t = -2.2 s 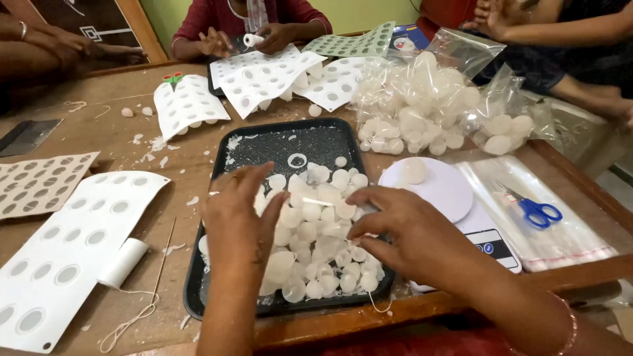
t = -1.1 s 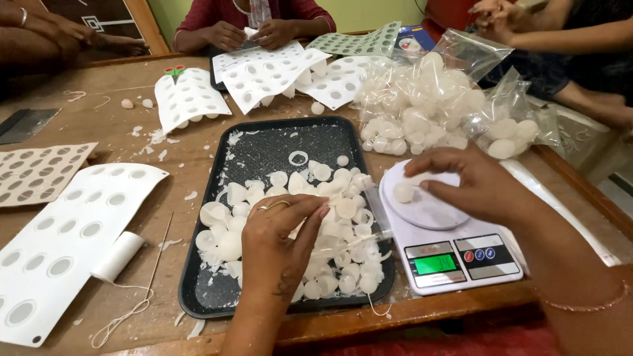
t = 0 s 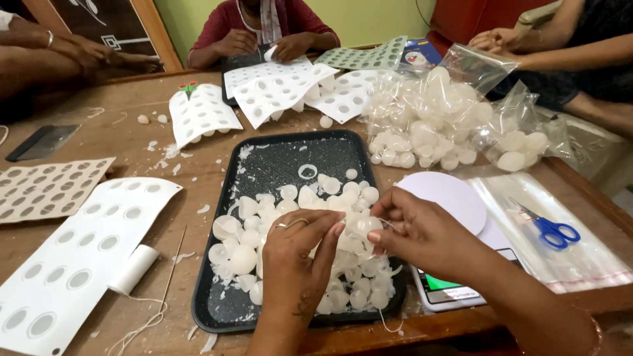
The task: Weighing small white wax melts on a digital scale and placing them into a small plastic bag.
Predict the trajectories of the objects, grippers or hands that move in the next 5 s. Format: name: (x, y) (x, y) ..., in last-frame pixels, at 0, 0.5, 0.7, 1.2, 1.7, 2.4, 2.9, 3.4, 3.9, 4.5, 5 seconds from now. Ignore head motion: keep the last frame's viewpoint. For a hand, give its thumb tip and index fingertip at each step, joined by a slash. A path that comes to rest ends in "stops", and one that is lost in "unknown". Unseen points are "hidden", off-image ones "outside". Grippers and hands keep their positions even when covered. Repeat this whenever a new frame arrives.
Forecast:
small clear plastic bag of wax melts: (346, 253) (349, 247) (350, 249) (348, 251) (351, 253) (334, 243) (352, 246) (350, 250) (355, 255) (349, 262) (354, 273)
thin adhesive backing strip: hidden hidden hidden hidden hidden (348, 179) (362, 155) (338, 164) (362, 163) (351, 184) (359, 206)
left hand: (339, 223)/(341, 215) (329, 218)/(331, 207) (329, 219)/(333, 210) (336, 221)/(338, 213) (339, 222)/(342, 210) (313, 209)/(310, 209) (331, 216)/(332, 225) (332, 230)/(328, 208) (337, 229)/(329, 218) (326, 225)/(328, 216) (334, 220)/(333, 214)
right hand: (372, 235)/(370, 217) (414, 199)/(387, 186) (415, 201)/(408, 182) (422, 208)/(413, 185) (373, 230)/(358, 215) (387, 240)/(388, 232) (392, 218)/(401, 168) (382, 223)/(372, 220) (387, 213)/(381, 200) (388, 217)/(385, 224) (381, 241)/(380, 215)

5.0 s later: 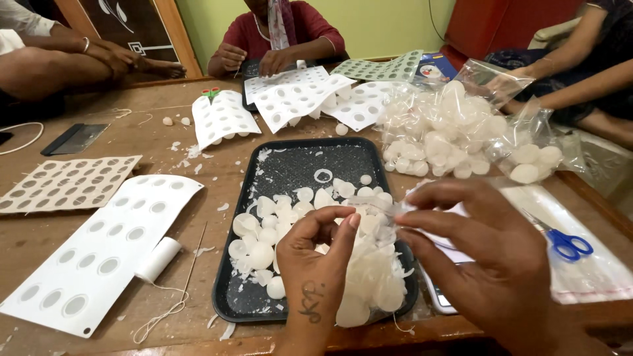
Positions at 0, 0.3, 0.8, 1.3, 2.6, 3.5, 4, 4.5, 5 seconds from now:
small clear plastic bag of wax melts: (374, 267) (381, 276) (388, 273) (385, 272) (362, 274) (369, 268) (369, 264) (368, 270) (369, 270)
thin adhesive backing strip: (381, 205) (397, 193) (403, 199) (401, 197) hidden hidden hidden hidden hidden
left hand: (355, 218)/(353, 213) (378, 231)/(375, 216) (381, 233)/(384, 219) (374, 232)/(376, 218) (302, 203)/(315, 204) (295, 203)/(307, 196) (334, 224)/(331, 208) (311, 228)/(326, 219) (339, 240)/(330, 226)
right hand: (402, 236)/(403, 211) (390, 231)/(385, 207) (407, 219)/(412, 211) (388, 235)/(399, 208) unknown

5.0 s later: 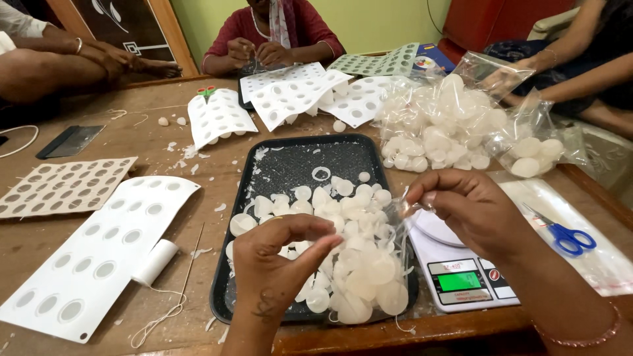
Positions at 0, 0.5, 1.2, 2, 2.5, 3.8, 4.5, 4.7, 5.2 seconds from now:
small clear plastic bag of wax melts: (366, 267) (366, 267) (369, 267) (366, 264) (376, 269) (388, 233) (461, 202) (473, 200) (477, 59)
left hand: (334, 238)/(325, 225) (324, 232)/(321, 224) (362, 235)/(334, 189) (357, 224)/(328, 185) (332, 219)/(319, 188) (377, 237)/(371, 231) (395, 237)/(377, 209) (398, 238)/(382, 207) (408, 264)/(386, 219)
right hand: (428, 200)/(414, 196) (406, 224)/(397, 201) (417, 213)/(413, 201) (402, 213)/(397, 198) (395, 244)/(368, 206) (389, 235)/(374, 222) (456, 194)/(442, 188) (472, 193)/(454, 188) (465, 77)/(471, 43)

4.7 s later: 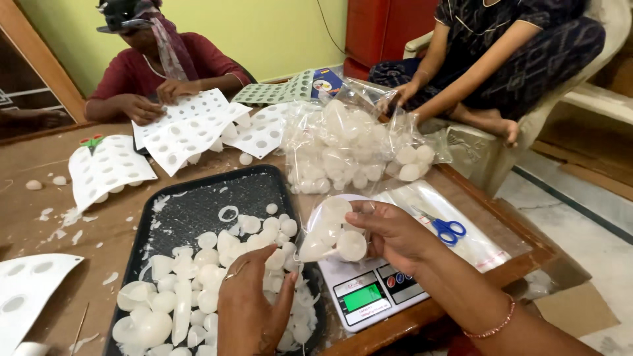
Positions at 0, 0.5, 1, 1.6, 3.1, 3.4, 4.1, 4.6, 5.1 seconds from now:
small clear plastic bag of wax melts: (331, 232) (312, 104) (310, 126) (297, 139) stops
empty clear plastic bag: hidden hidden hidden hidden (448, 255) (460, 298) (140, 307) (200, 298) (217, 302)
left hand: (294, 276)/(273, 247) (311, 298)/(287, 254) (309, 296)/(286, 257) (310, 289)/(290, 252) (302, 280)/(277, 248) (304, 293)/(280, 253) (113, 287)/(118, 280) (177, 281)/(183, 291) (188, 285)/(200, 288)
right hand: (352, 215)/(341, 211) (322, 111)/(318, 81) (321, 145)/(287, 132) (343, 185)/(325, 163) (469, 313)/(496, 301) (480, 321)/(525, 314) (287, 231)/(291, 224) (260, 271)/(250, 253) (320, 229)/(318, 218)

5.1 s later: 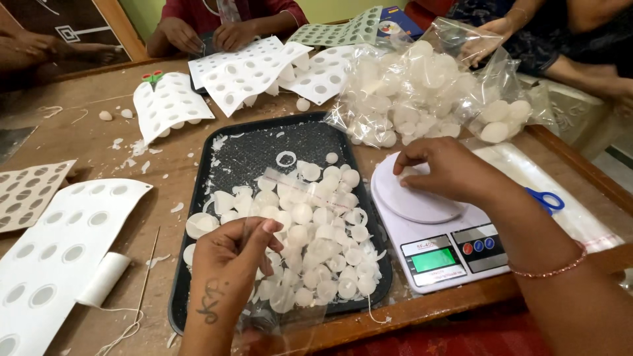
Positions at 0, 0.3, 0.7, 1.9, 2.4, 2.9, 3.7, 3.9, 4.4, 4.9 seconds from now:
empty clear plastic bag: (297, 245) (296, 249) (278, 241) (278, 244) (283, 240) (287, 239) (294, 247) (297, 246) (297, 243) (282, 238)
round white wax melt: hidden hidden hidden hidden hidden (334, 170) (470, 145) (465, 170) (436, 183) (436, 183)
round white wax melt: hidden hidden hidden hidden hidden hidden (492, 159) (487, 168) (468, 166) (451, 165)
left hand: (271, 224)/(279, 229) (271, 226)/(276, 229) (263, 218)/(263, 223) (265, 219)/(264, 224) (267, 218)/(267, 224) (268, 217)/(269, 223) (276, 221)/(276, 227) (279, 220)/(278, 229) (278, 220)/(277, 226) (269, 219)/(269, 226)
right hand: (401, 186)/(399, 174) (389, 187)/(386, 169) (349, 217)/(315, 195) (432, 166)/(422, 148) (353, 182)/(324, 173) (344, 186)/(321, 172) (465, 145)/(462, 138) (460, 179)/(466, 156) (462, 165)/(471, 161) (450, 170)/(443, 153)

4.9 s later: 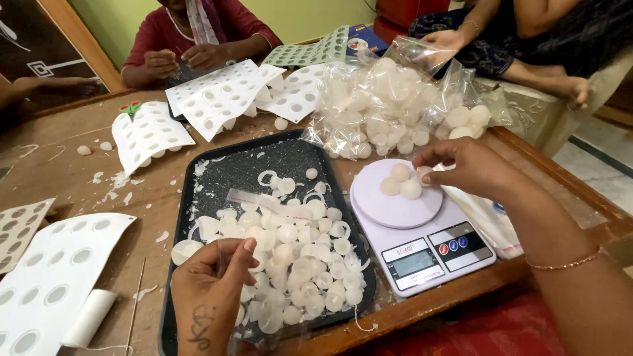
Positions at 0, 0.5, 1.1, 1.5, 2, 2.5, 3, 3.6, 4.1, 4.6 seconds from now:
empty clear plastic bag: (267, 262) (241, 265) (225, 270) (236, 267) (232, 269) (205, 276) (177, 276) (211, 275) (223, 265) (224, 264)
round white wax melt: hidden hidden (269, 207) (345, 131) (373, 175) stops
long white wax piece: hidden hidden hidden hidden hidden (228, 274) (230, 280) (379, 182) (385, 199) (388, 204)
left hand: (252, 245)/(254, 251) (228, 244)/(231, 248) (218, 244)/(223, 251) (224, 244)/(230, 249) (222, 246)/(231, 253) (189, 247)/(200, 251) (167, 250)/(178, 248) (196, 245)/(205, 247) (215, 240)/(223, 240) (218, 240)/(225, 245)
right hand: (424, 180)/(417, 164) (418, 172)/(415, 151) (285, 205)/(260, 211) (344, 153)/(337, 128) (370, 181)/(365, 162) (268, 197)/(264, 191) (245, 269)/(216, 268) (385, 185)/(389, 171) (397, 210)/(406, 199) (417, 182)/(431, 181)

